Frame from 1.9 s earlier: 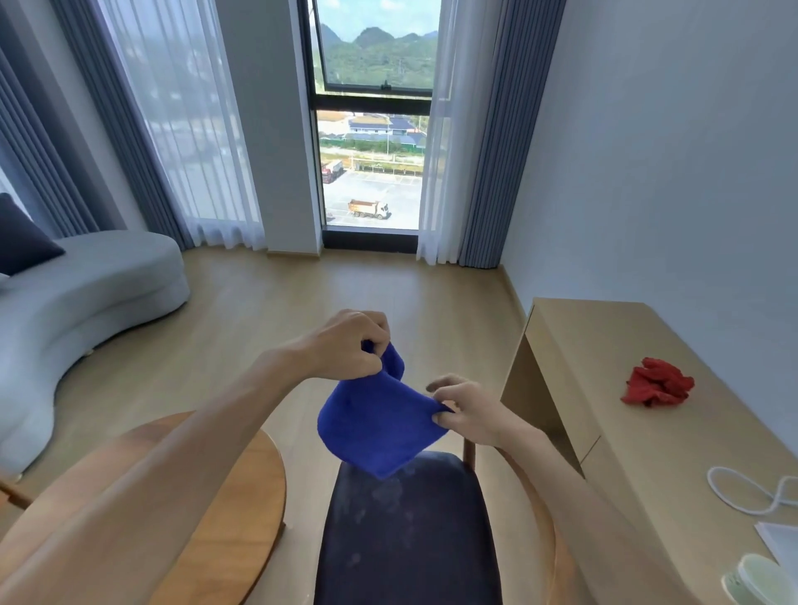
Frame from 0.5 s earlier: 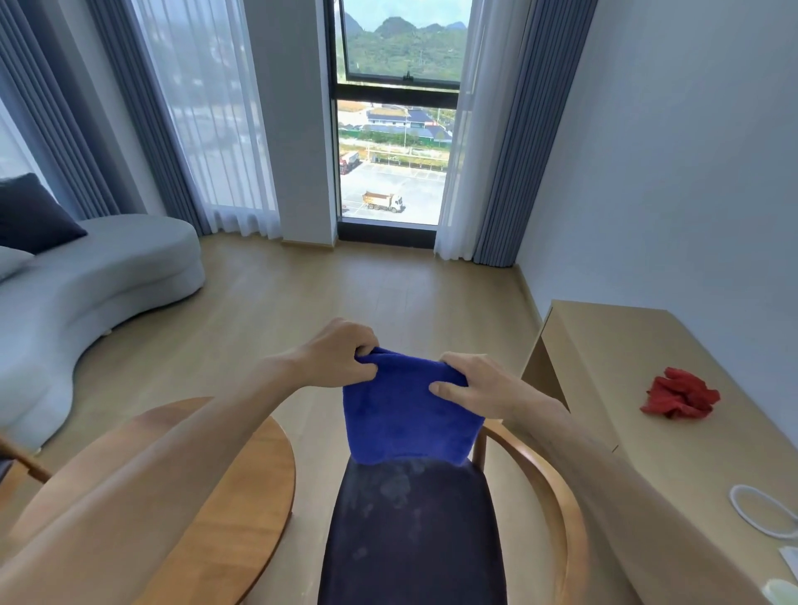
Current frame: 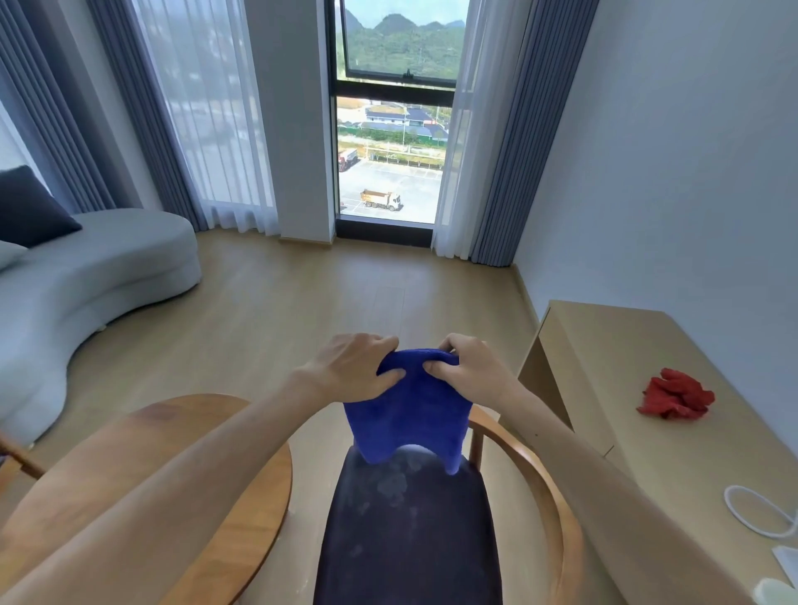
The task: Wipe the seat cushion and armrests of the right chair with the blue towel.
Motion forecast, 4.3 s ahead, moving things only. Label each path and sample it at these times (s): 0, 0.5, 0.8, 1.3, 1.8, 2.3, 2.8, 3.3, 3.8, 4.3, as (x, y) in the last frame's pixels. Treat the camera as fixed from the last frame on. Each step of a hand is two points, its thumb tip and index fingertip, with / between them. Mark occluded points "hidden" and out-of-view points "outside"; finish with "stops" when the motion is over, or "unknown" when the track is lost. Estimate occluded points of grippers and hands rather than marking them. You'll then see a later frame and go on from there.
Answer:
blue towel: (410, 407) (420, 395) (423, 399) (434, 436) (410, 475) (416, 528) (418, 533) (427, 526) (368, 458) (470, 489)
left hand: (401, 366)/(382, 361) (394, 362)/(414, 360) (414, 402)/(419, 374) (434, 425)/(425, 417) (390, 443)/(379, 441) (377, 480)/(375, 471) (363, 491)/(361, 469) stops
right hand: (428, 355)/(433, 362) (405, 378)/(419, 344) (449, 370)/(443, 355) (454, 410)/(454, 395) (438, 476)/(441, 472) (430, 563)/(444, 560) (388, 539)/(411, 514) (427, 533)/(422, 514) (363, 464)/(361, 455) (474, 486)/(481, 476)

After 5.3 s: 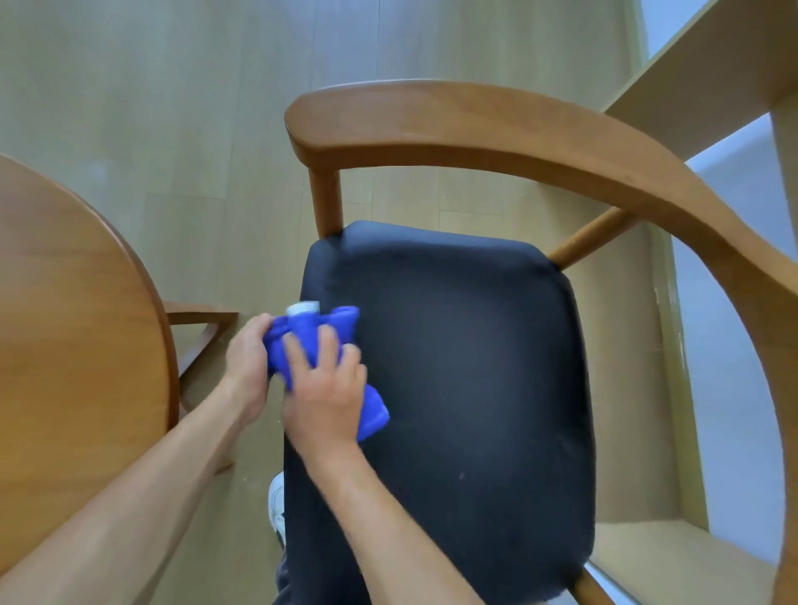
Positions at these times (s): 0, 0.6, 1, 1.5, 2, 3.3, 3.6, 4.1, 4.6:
blue towel: (320, 362) (526, 409) (414, 473) (397, 467) (346, 531) (442, 456) (442, 398) (435, 401) (509, 316)
left hand: (273, 317)/(293, 321) (308, 348)/(302, 319) (328, 370)/(319, 328) (309, 396)/(332, 339) (312, 398)/(333, 344) (317, 396)/(333, 341) (317, 396)/(333, 341) (309, 394)/(335, 341) (299, 381)/(336, 342)
right hand: (310, 373)/(299, 343) (503, 406)/(520, 381) (431, 492)/(402, 475) (369, 494)/(354, 448) (356, 538)/(329, 482) (447, 458)/(467, 438) (428, 431)/(449, 393) (400, 415)/(428, 378) (492, 314)/(518, 285)

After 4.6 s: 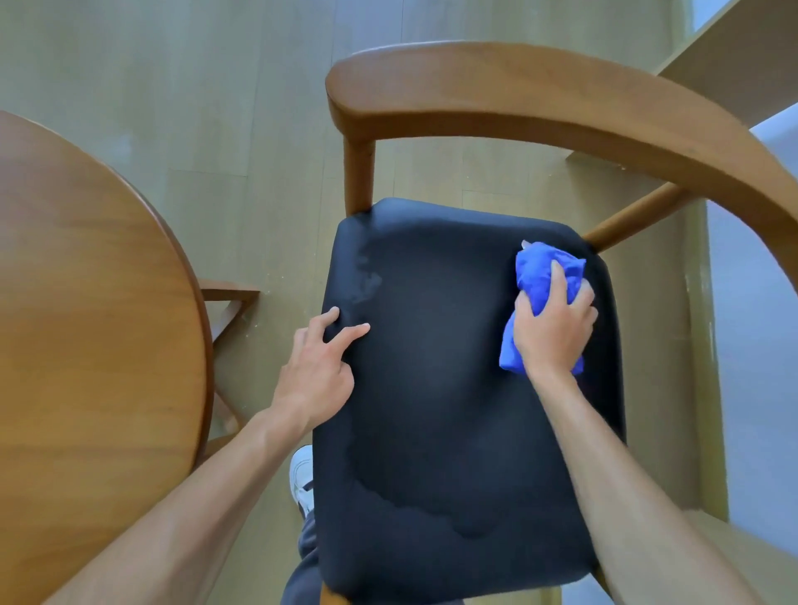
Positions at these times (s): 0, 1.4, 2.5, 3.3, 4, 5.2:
blue towel: (545, 299) (553, 524) (704, 438) (592, 311) (366, 287) (379, 380)
left hand: (328, 359)/(365, 322) (330, 377)/(355, 322) (349, 380)/(357, 324) (412, 433)/(402, 358) (401, 454)/(396, 382) (316, 329)/(321, 306)
right hand: (526, 297)/(555, 267) (569, 522)/(539, 536) (687, 446)/(660, 409) (581, 300)/(619, 285) (363, 326)/(345, 287) (382, 401)/(347, 381)

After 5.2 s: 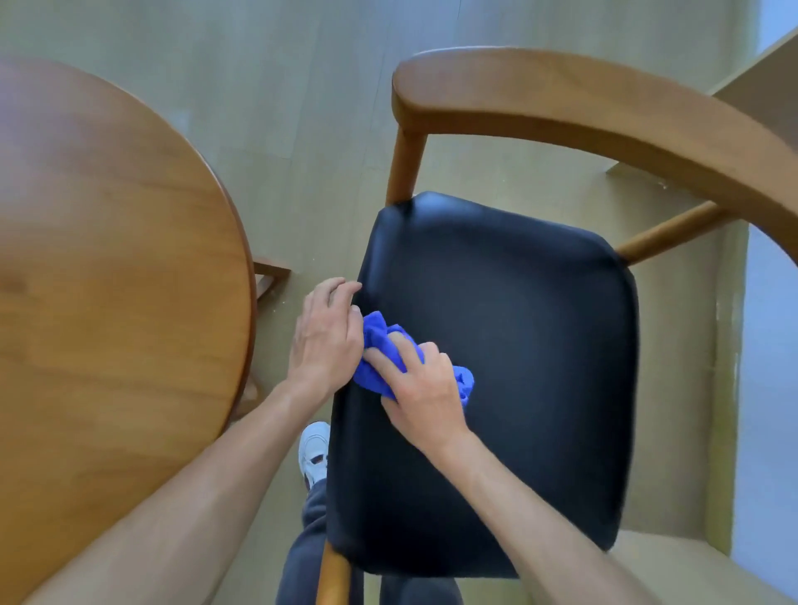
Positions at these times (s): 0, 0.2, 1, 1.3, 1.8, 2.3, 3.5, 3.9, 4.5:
blue towel: (401, 359) (381, 531) (486, 226) (588, 248) (609, 519) (496, 427) (528, 377) (627, 507) (469, 412)
left hand: (350, 304)/(356, 284) (378, 332)/(382, 308) (417, 378)/(420, 302) (418, 379)/(418, 302) (417, 380)/(419, 303) (415, 381)/(416, 311) (456, 367)/(453, 310) (452, 382)/(455, 312) (427, 351)/(442, 308)
right hand: (403, 380)/(372, 357) (397, 547)/(375, 559) (474, 231)/(481, 189) (580, 251)/(591, 215) (624, 506)/(633, 493) (466, 445)/(493, 400) (492, 398)/(535, 353) (624, 510)/(672, 508) (428, 442)/(466, 395)

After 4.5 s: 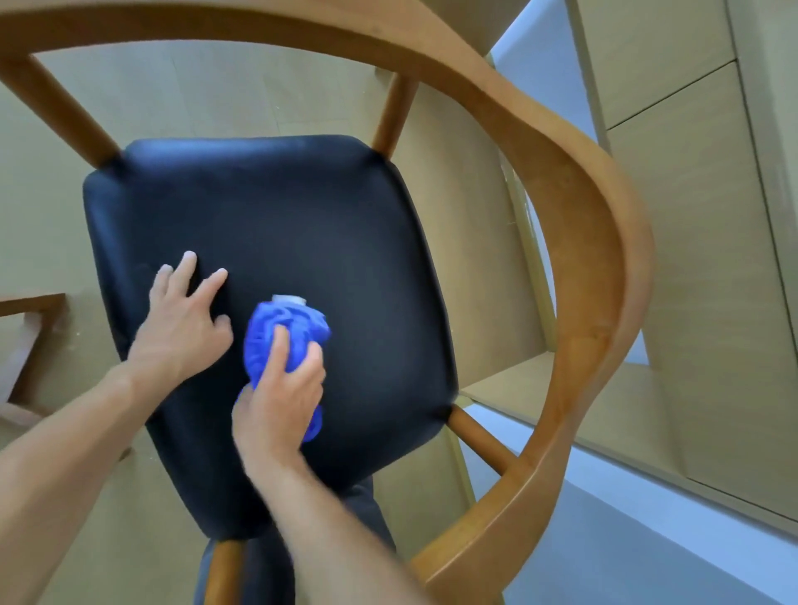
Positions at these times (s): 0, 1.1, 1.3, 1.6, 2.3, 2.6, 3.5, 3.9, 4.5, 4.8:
blue towel: (286, 353) (269, 384) (278, 323) (242, 238) (116, 225) (220, 415) (229, 305) (291, 304) (348, 383) (370, 352)
left hand: (219, 316)/(217, 266) (321, 408)/(273, 366) (301, 356)/(293, 309) (235, 265)/(239, 224) (118, 231)/(92, 194) (246, 439)/(219, 387) (218, 340)/(221, 297) (275, 284)/(258, 245) (163, 362)/(160, 305) (154, 365)/(160, 304)
right hand: (254, 401)/(277, 340) (348, 323)/(358, 289) (348, 322)/(360, 286) (349, 323)/(360, 286) (348, 326)/(359, 288) (348, 326)/(361, 289) (345, 326)/(357, 287) (334, 293)/(346, 262) (361, 380)/(325, 379) (343, 358)/(364, 333)

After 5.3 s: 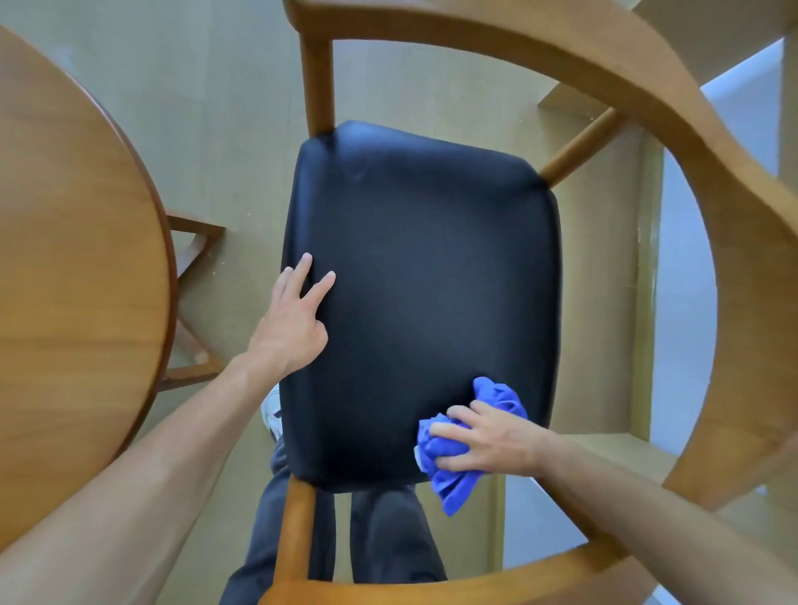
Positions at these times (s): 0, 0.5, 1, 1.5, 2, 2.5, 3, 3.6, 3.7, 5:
blue towel: (466, 443) (401, 422) (313, 325) hidden hidden hidden hidden hidden hidden hidden
left hand: (303, 316)/(327, 266) (298, 355)/(322, 308) (262, 290)/(303, 265) unknown
right hand: (470, 441)/(451, 454) (388, 427)/(385, 390) (273, 287)/(312, 202) unknown

